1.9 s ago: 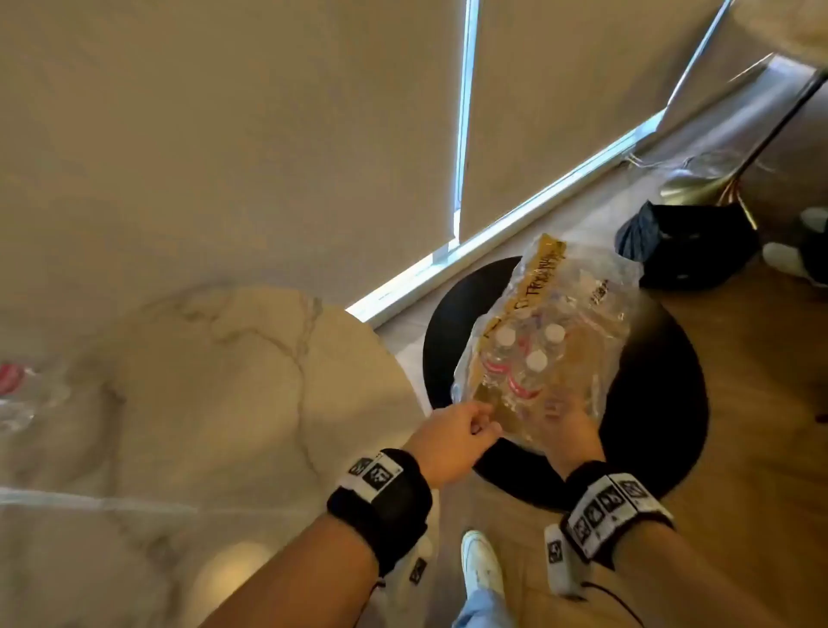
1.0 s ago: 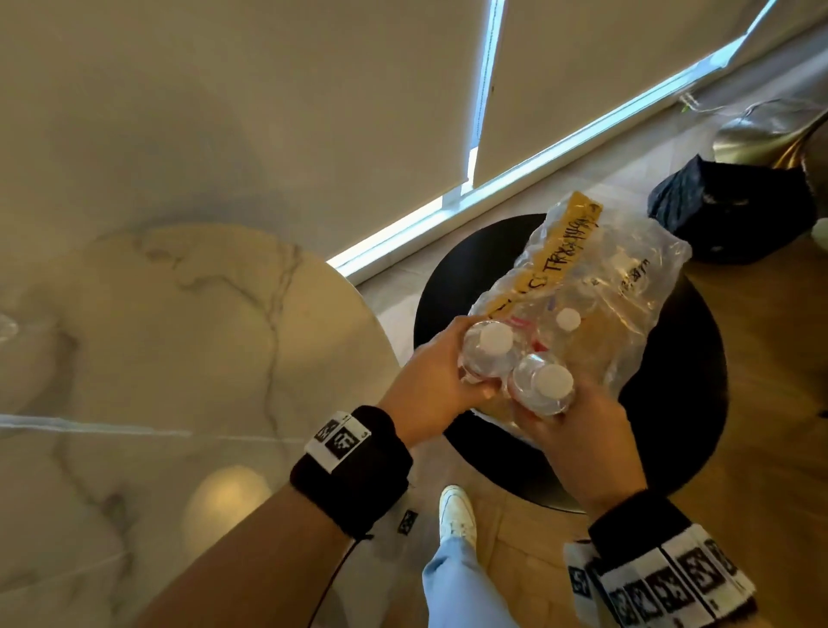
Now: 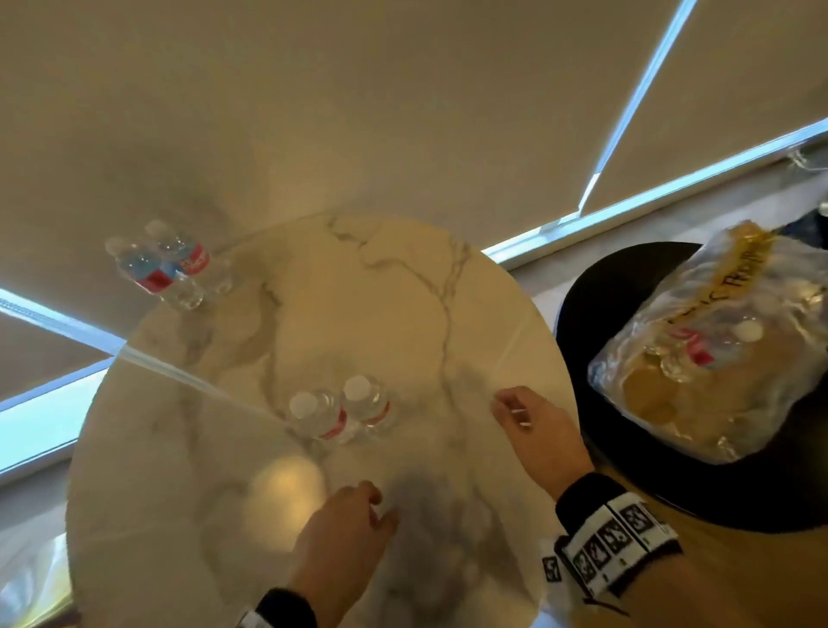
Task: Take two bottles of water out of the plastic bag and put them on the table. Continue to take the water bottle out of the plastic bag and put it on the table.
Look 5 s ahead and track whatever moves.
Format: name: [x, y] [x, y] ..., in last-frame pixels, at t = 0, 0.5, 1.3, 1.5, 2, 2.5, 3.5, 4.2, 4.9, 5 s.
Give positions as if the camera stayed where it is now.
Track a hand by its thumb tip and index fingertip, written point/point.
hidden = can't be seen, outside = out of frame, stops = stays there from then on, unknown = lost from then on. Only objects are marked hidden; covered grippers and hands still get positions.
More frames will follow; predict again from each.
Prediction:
small clear water bottle: hidden [703, 331] [663, 372] [508, 437] [297, 473] stops
small clear water bottle: [722, 343] [723, 347] [714, 383] [567, 426] [353, 452] [346, 453] stops
small clear water bottle: hidden hidden hidden hidden hidden hidden [720, 311] [507, 480] [345, 528] [345, 528]
small clear water bottle: hidden hidden hidden hidden hidden hidden [733, 334] [561, 454] [384, 490] [384, 490]
left hand: [403, 510]/[387, 499] [707, 349]/[693, 343] [697, 398]/[662, 350] [539, 462]/[512, 412] [324, 492]/[291, 456] [480, 527]/[468, 507] [745, 319]/[736, 314] [545, 494]/[500, 439] [424, 572]/[399, 569] [494, 560]/[469, 561]
right hand: [491, 407]/[492, 404] [697, 358]/[728, 355] [691, 394]/[709, 366] [552, 458]/[555, 415] [328, 491]/[351, 440] [611, 394]/[602, 416] [723, 341]/[729, 330] [553, 489]/[553, 432] [477, 481]/[485, 431] [575, 432]/[579, 409]

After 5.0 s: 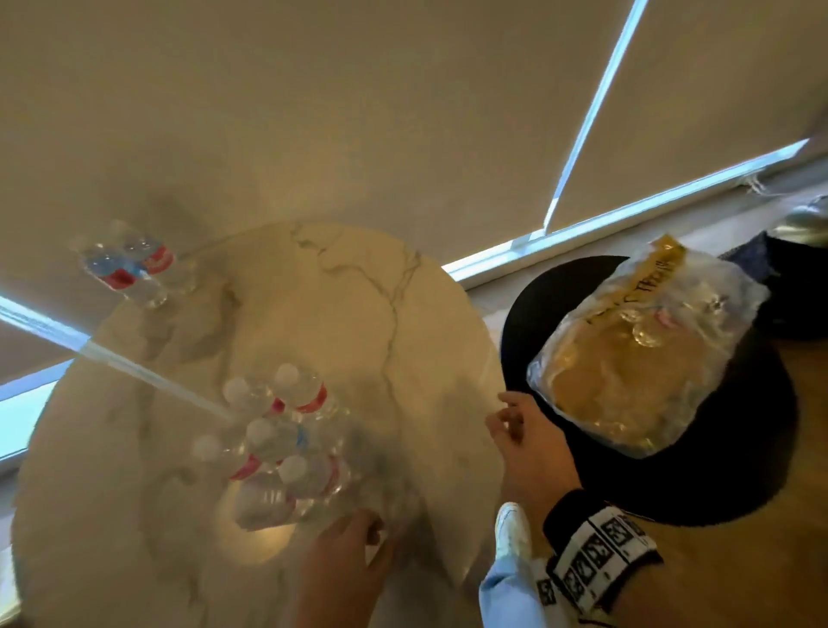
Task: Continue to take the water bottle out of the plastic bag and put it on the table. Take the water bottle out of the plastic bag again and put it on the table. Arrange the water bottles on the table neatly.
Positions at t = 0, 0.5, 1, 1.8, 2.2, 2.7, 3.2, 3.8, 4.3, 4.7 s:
small clear water bottle: [256, 400] [256, 400] [256, 400] [256, 400] [256, 400] [256, 400] [256, 400] [256, 400] [253, 406] [210, 291]
small clear water bottle: [305, 392] [305, 392] [305, 392] [305, 392] [305, 392] [305, 392] [305, 392] [305, 392] [297, 389] [252, 277]
small clear water bottle: hidden hidden hidden [646, 342] [625, 339] [477, 398] [366, 436] stops
small clear water bottle: hidden hidden [674, 327] [668, 386] [661, 398] [597, 366] [392, 394] [388, 404] stops
left hand: [404, 535]/[386, 538] [653, 323]/[640, 328] [670, 309]/[634, 320] [686, 355]/[666, 316] [671, 356]/[629, 312] [522, 406]/[478, 378] [392, 433]/[357, 420] [219, 435]/[224, 441] [236, 394]/[238, 368] [193, 275]/[184, 265]
right hand: [486, 419]/[493, 399] [656, 334]/[649, 331] [661, 324]/[661, 336] [673, 383]/[663, 375] [666, 390]/[644, 374] [588, 399]/[578, 369] [385, 431]/[381, 386] [290, 381]/[293, 343] [268, 375]/[269, 359] [230, 258]/[229, 248]

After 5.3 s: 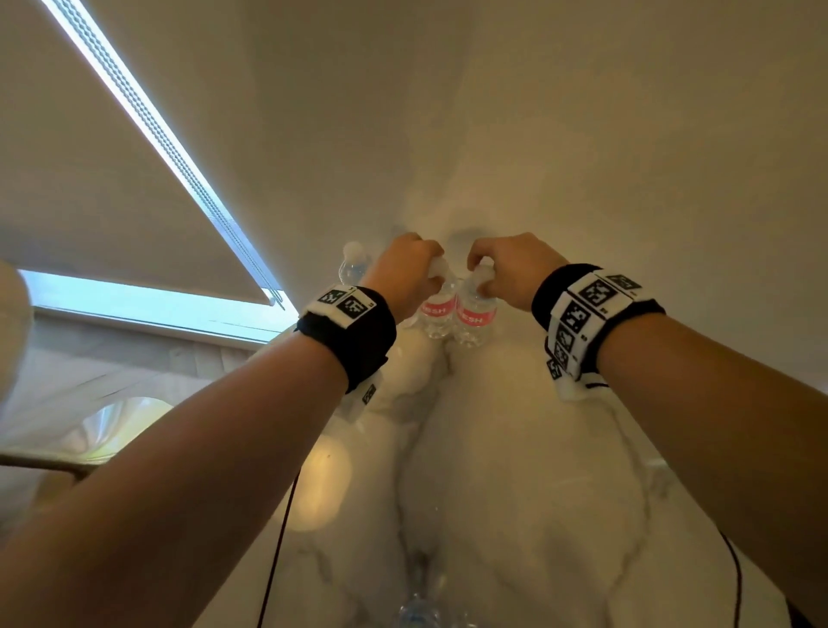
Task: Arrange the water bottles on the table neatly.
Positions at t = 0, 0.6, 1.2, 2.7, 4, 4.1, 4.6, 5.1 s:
small clear water bottle: [439, 302] [439, 284] stops
small clear water bottle: outside outside [376, 481] [358, 309] stops
small clear water bottle: outside outside [461, 493] [398, 327] stops
small clear water bottle: outside outside outside outside [438, 347] [439, 347] [440, 332] [440, 332]
small clear water bottle: outside outside outside outside [476, 346] [477, 347] [490, 349] [490, 349]
left hand: [439, 280]/[437, 254] outside/[457, 625] [373, 489]/[385, 452] outside [434, 326]/[455, 311] [428, 322]/[454, 314] [504, 433]/[508, 397] outside
right hand: [480, 291]/[473, 263] outside [454, 509]/[443, 474] outside [479, 331]/[480, 311] [480, 331]/[480, 312] [540, 468]/[554, 436] outside

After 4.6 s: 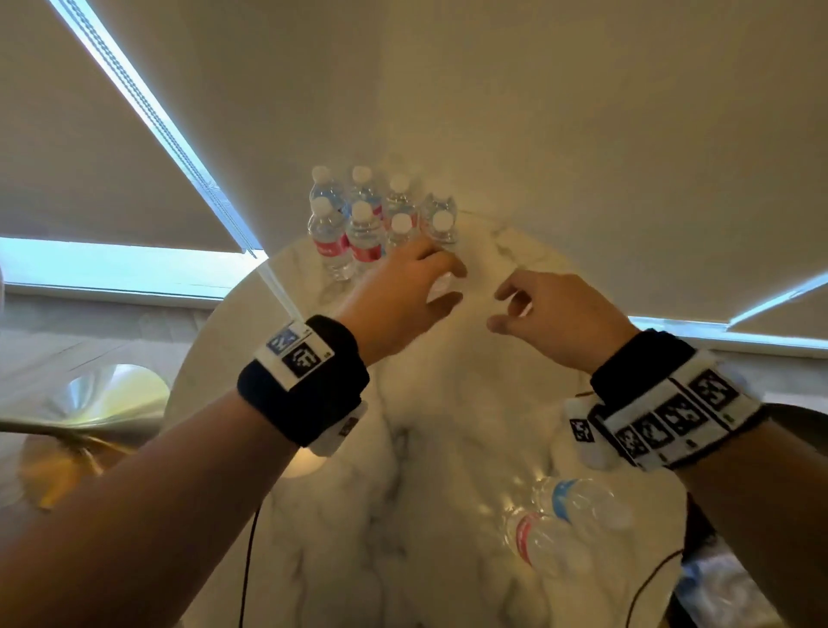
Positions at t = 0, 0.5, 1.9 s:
small clear water bottle: [543, 541] [554, 541] [481, 261]
small clear water bottle: [580, 502] [592, 503] [482, 222]
left hand: [456, 296]/[458, 271] [597, 625]/[602, 553] [491, 240]/[482, 212]
right hand: [483, 317]/[495, 298] [598, 541]/[589, 501] [464, 194]/[484, 187]

